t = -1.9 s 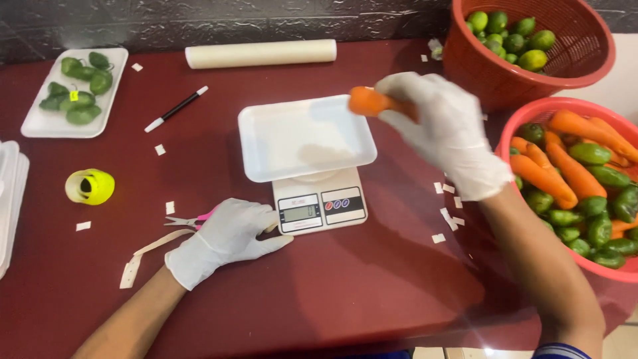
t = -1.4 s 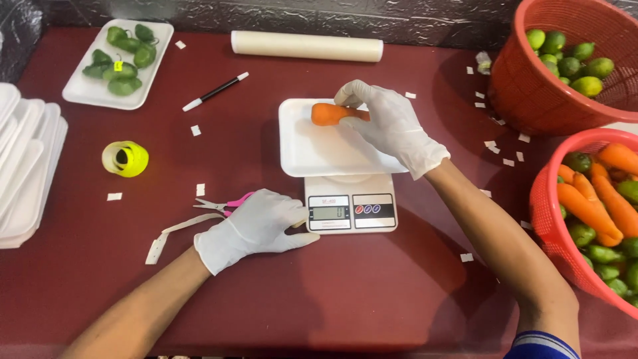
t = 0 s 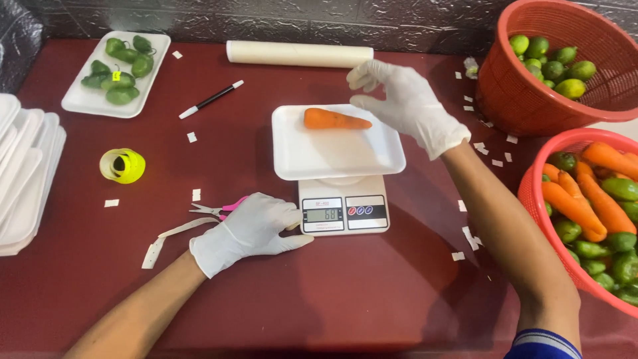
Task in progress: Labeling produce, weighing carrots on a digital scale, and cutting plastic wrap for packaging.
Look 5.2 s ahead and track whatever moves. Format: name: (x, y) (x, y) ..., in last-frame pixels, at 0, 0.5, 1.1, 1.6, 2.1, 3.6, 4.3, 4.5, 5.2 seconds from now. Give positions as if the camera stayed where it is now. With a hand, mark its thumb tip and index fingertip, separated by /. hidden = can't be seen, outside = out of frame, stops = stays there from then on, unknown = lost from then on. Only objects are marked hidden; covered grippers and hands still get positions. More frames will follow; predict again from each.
orange carrot: (614, 161) (622, 162) (630, 163) (627, 156) (456, 121) (351, 128) (343, 136) stops
right hand: (352, 105)/(350, 84) (508, 43)/(499, 38) (627, 160)/(633, 155) (631, 163)/outside (466, 136)/(471, 117) (353, 144)/(364, 122) (351, 148)/(356, 126) (351, 150)/(355, 126) (416, 172)/(415, 150)

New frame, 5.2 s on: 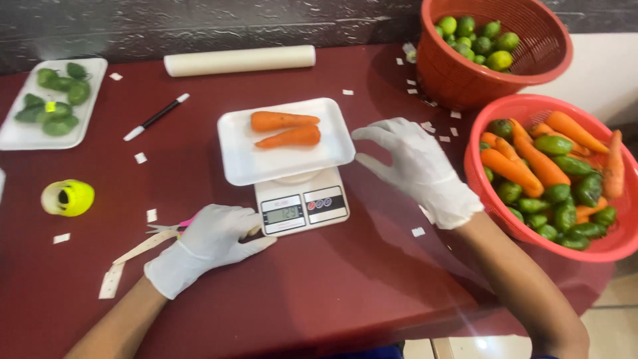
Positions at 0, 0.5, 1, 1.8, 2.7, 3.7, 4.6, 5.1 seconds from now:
orange carrot: hidden hidden hidden (348, 107) (289, 144) stops
orange carrot: (510, 171) (510, 171) (510, 171) (510, 171) (510, 171) (510, 171) (496, 157) (511, 102)
right hand: (360, 158)/(356, 137) (535, 145)/(519, 146) (520, 149)/(521, 164) (339, 123)/(338, 92) (304, 155)/(308, 137) (317, 158)/(315, 145) (491, 161)/(491, 150) (513, 121)/(534, 68)

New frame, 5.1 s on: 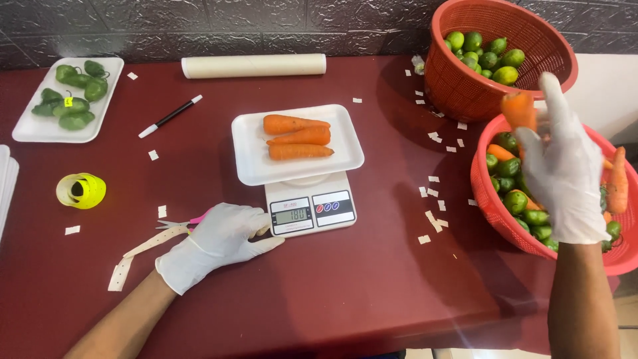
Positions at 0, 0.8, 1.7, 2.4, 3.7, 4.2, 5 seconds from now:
orange carrot: (293, 124) (293, 124) (293, 124) (293, 124) (276, 146) (251, 127) (252, 130)
orange carrot: (303, 137) (303, 137) (303, 137) (303, 137) (286, 159) (260, 141) (262, 143)
orange carrot: (298, 152) (298, 152) (298, 152) (298, 152) (279, 175) (253, 157) (254, 160)
orange carrot: (520, 115) (308, 157) (306, 160) (305, 160) (288, 187) (263, 169) (264, 173)
white foam tray: (298, 145) (298, 145) (298, 145) (298, 145) (279, 168) (256, 151) (257, 155)
white digital kitchen scale: (308, 191) (308, 191) (308, 191) (308, 191) (308, 191) (305, 190) (341, 147)
left hand: (278, 239)/(248, 235) (279, 241)/(254, 236) (277, 242)/(255, 235) (273, 220)/(252, 230) (218, 173)/(231, 171) (190, 155)/(202, 149) (191, 154)/(204, 151)
right hand: (522, 134)/(543, 83) (317, 171)/(325, 147) (319, 173)/(323, 148) (339, 116)/(342, 104) (333, 156)/(341, 136) (328, 235)/(321, 186) (357, 190)/(347, 161)

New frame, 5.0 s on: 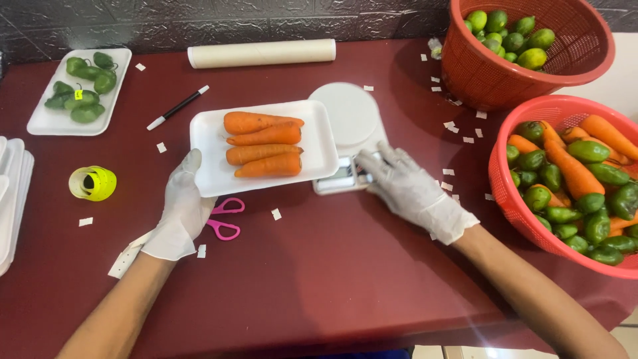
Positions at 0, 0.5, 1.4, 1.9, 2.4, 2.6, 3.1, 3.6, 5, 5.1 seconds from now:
orange carrot: (259, 122) (275, 130) (298, 151) (293, 161) (297, 160) (297, 160) (294, 174) (397, 174) stops
orange carrot: (269, 136) (285, 144) (299, 169) (300, 174) (310, 173) (310, 173) (314, 173) (411, 166) stops
orange carrot: (261, 153) (277, 161) (301, 184) (302, 187) (304, 188) (304, 188) (318, 192) (427, 173) stops
orange carrot: (271, 167) (286, 175) (312, 196) (315, 198) (313, 200) (313, 200) (335, 193) (439, 164) stops
white foam tray: (264, 148) (281, 155) (302, 178) (305, 185) (305, 187) (304, 187) (315, 193) (338, 185) (418, 177) (418, 177)
white digital kitchen scale: (351, 140) (390, 85) (397, 73) stops
left hand: (196, 148)/(211, 145) (212, 158)/(229, 153) (248, 175)/(257, 165) (259, 198)/(234, 167) (268, 201)/(256, 160) (268, 201)/(253, 160) (262, 196)/(257, 199) (290, 229)/(294, 223) stops
right hand: (368, 184)/(358, 154) (409, 121)/(404, 105) (309, 207)/(290, 156) (309, 211)/(292, 156) (314, 217)/(299, 145) (330, 210)/(321, 150) (345, 216)/(349, 211) (373, 192)/(371, 183) (455, 174)/(456, 167) (432, 179)/(437, 152)

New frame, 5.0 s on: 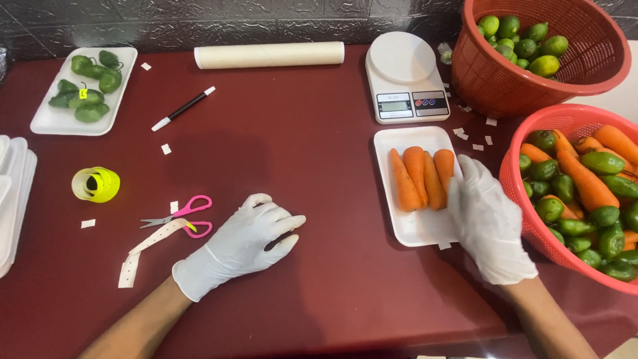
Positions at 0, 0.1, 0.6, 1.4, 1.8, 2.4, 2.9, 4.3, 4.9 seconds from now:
roll of plastic wrap: (269, 55) (269, 55) (269, 55) (269, 55) (269, 55) (269, 55) (269, 55) (293, 67) (317, 219)
black marker with white ends: (183, 109) (183, 109) (183, 109) (183, 109) (183, 109) (183, 109) (190, 104) (130, 125) (130, 125)
pink-handled scissors: (180, 217) (180, 217) (180, 217) (147, 225) (142, 220) (133, 212) (149, 204) stops
white label backing strip: (147, 242) (147, 242) (147, 242) (131, 246) (107, 252) (112, 245) stops
left hand: (292, 233)/(295, 228) (291, 233)/(295, 228) (291, 229)/(293, 218) (255, 192)/(262, 168) (204, 160)/(214, 138) (206, 145)/(202, 114) (181, 112)/(175, 111) (291, 91)/(268, 75) (328, 229)/(324, 184)
right hand: (464, 183)/(464, 176) (440, 187)/(446, 160) (351, 232)/(346, 193) (359, 220)/(361, 185) (358, 218)/(358, 182) (310, 312)/(299, 279) (307, 306)/(296, 286) (314, 286)/(299, 266) (341, 202)/(315, 188)

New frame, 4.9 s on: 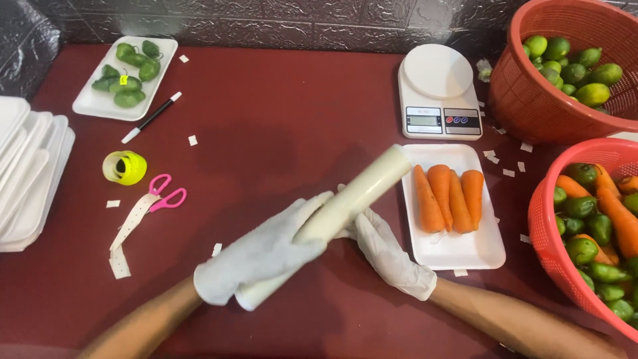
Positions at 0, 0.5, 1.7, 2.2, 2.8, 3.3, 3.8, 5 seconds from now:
roll of plastic wrap: (324, 227) (313, 245) (281, 235) (277, 237) (279, 240) (293, 234) (251, 175) (261, 195)
left hand: (334, 240)/(337, 192) (320, 252)/(328, 194) (298, 253)/(311, 229) (297, 259)/(292, 244) (289, 257)/(311, 222) (300, 243)/(320, 224) (279, 197)/(256, 157) (285, 222)/(278, 186)
right hand: (352, 212)/(328, 195) (353, 210)/(345, 185) (375, 198)/(358, 173) (380, 200)/(356, 175) (375, 208)/(364, 178) (383, 207)/(355, 184) (376, 205)/(348, 193) (370, 208)/(370, 175)

